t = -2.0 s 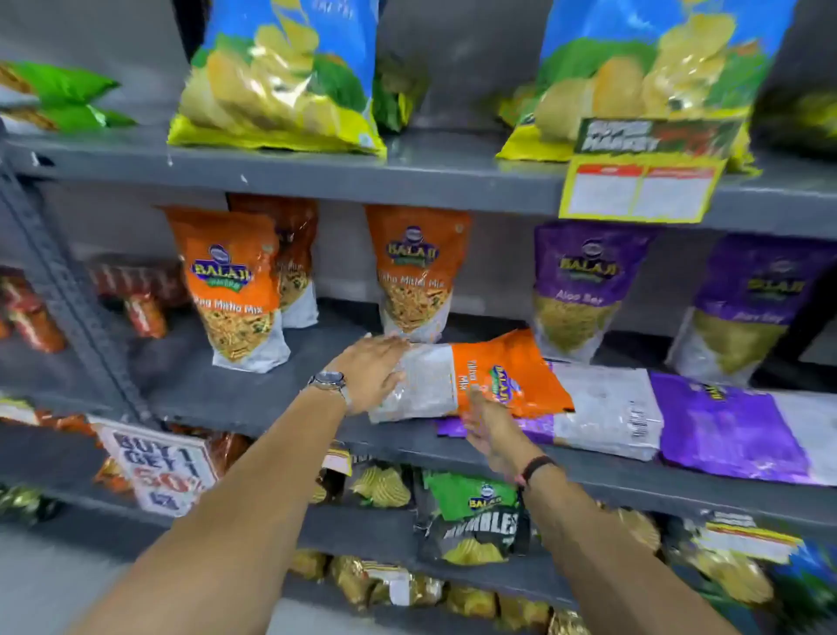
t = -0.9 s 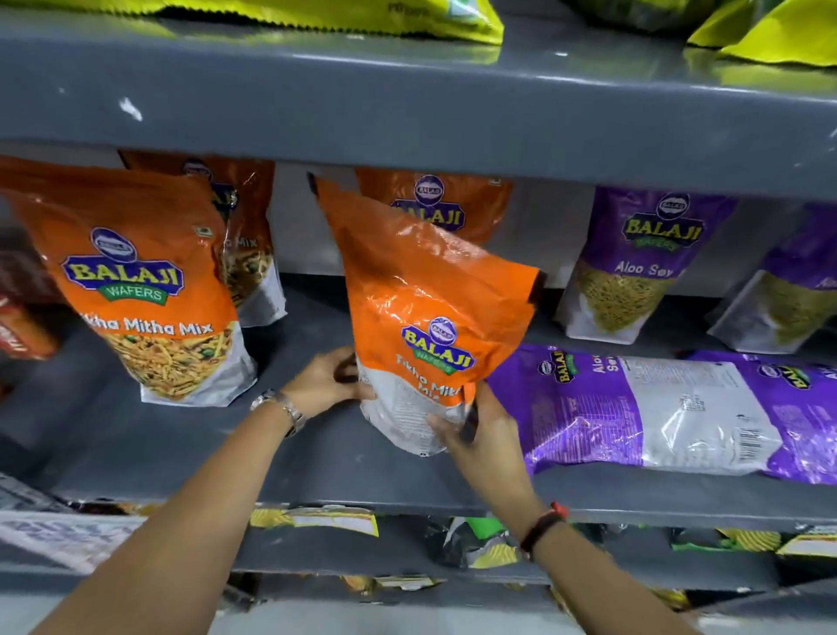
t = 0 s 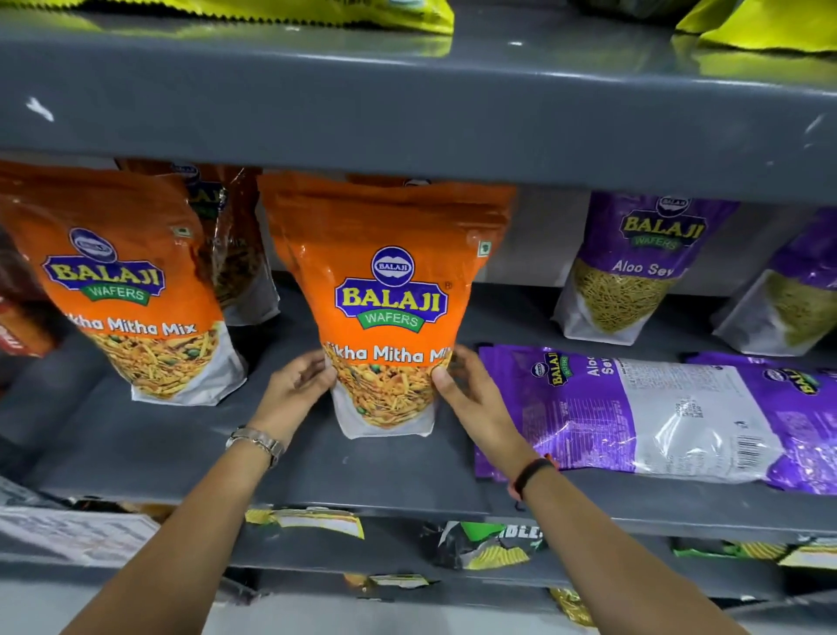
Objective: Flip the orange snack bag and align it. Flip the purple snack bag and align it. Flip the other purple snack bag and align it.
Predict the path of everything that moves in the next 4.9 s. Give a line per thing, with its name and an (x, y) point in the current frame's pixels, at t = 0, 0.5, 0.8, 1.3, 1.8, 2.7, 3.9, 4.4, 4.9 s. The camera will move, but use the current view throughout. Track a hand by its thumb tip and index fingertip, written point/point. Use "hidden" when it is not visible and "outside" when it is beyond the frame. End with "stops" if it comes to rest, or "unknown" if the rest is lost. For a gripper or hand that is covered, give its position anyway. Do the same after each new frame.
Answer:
orange Balaji Tikha Mitha Mix bag: (387, 301) (559, 399) stops
purple Balaji Aloo Sev bag: (628, 416) (593, 414) (573, 410) (612, 322) (624, 310) (629, 316) (657, 320) stops
purple Balaji Aloo Sev bag: (798, 422) (798, 422) (798, 422) (798, 422) (798, 422) (798, 422) (779, 418) outside (801, 330)
left hand: (333, 371)/(338, 353) (551, 398)/(532, 433) (619, 456)/(632, 483) (618, 339)/(630, 365) (619, 414)/(600, 363) (634, 419)/(580, 358) outside outside (826, 431)/(786, 375)
right hand: (431, 370)/(432, 348) (597, 345)/(586, 331) (651, 367)/(638, 362) (708, 386)/(699, 366) (663, 420)/(668, 373) (670, 411)/(689, 358) outside/(832, 374) outside outside

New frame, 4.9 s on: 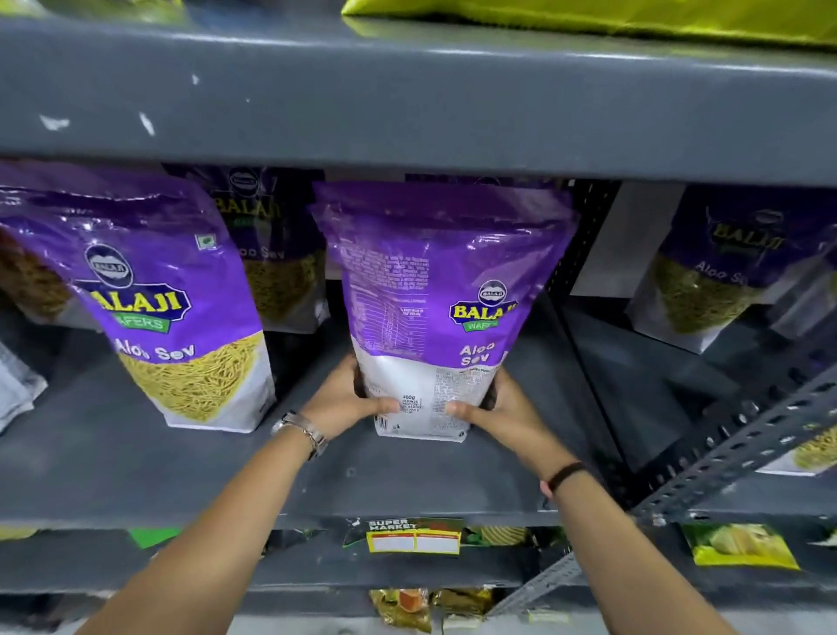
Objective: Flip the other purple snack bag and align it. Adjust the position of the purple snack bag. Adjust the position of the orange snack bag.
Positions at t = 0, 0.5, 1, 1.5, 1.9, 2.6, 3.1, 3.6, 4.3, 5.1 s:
orange Balaji Tikha Mitha Mix bag: (13, 386) (13, 386) (13, 386) (13, 386) (13, 386) (13, 386) (13, 386) (13, 386) (13, 386) outside
purple Balaji Aloo Sev bag: (150, 301) (150, 301) (150, 301) (150, 301) (150, 301) (172, 308) (226, 332) (225, 333) (240, 334) (240, 334)
purple Balaji Aloo Sev bag: (435, 309) (441, 328) (430, 303) (494, 331) (495, 331) (478, 421) stops
left hand: (402, 409)/(388, 355) (450, 431)/(392, 358) (398, 424)/(377, 375) (448, 462)/(410, 425) (453, 472)/(416, 423) (192, 436)/(175, 373) (211, 460)/(194, 398) (212, 460)/(200, 414) outside outside
right hand: (438, 410)/(454, 368) (471, 343)/(433, 332) (437, 428)/(460, 383) (490, 470)/(513, 414) (494, 473)/(530, 416) (222, 452)/(281, 379) (258, 466)/(297, 402) (252, 465)/(286, 403) (23, 471)/(61, 405) outside/(32, 410)

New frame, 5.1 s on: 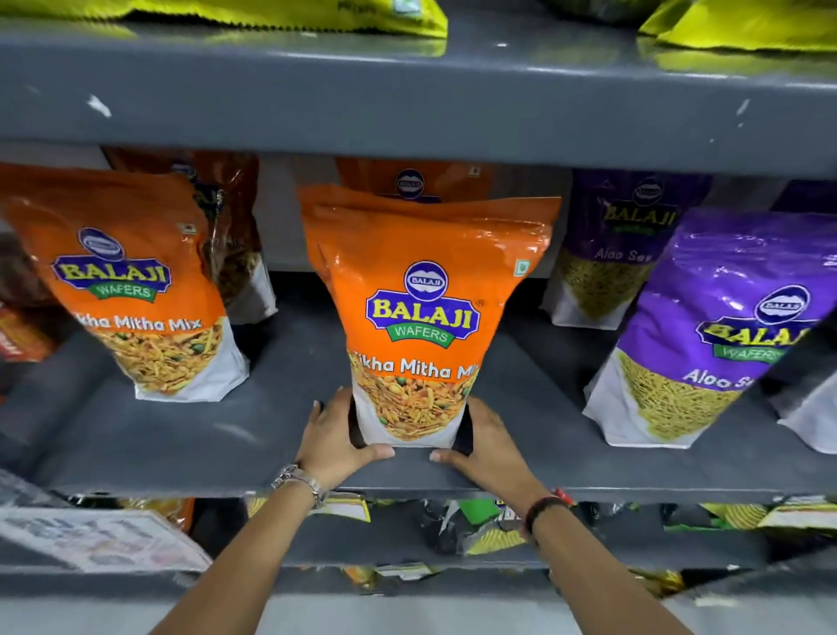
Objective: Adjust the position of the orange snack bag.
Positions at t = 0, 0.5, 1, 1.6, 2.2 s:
orange Balaji Tikha Mitha Mix bag: (418, 318) (420, 315) (422, 313) (440, 319) (440, 319)
left hand: (394, 444)/(362, 388) (390, 438)/(363, 393) (387, 437)/(353, 377) (169, 422)/(87, 379) (180, 408)/(149, 360)
right hand: (426, 450)/(445, 397) (428, 442)/(448, 393) (433, 441)/(467, 387) (231, 418)/(273, 361) (192, 412)/(235, 368)

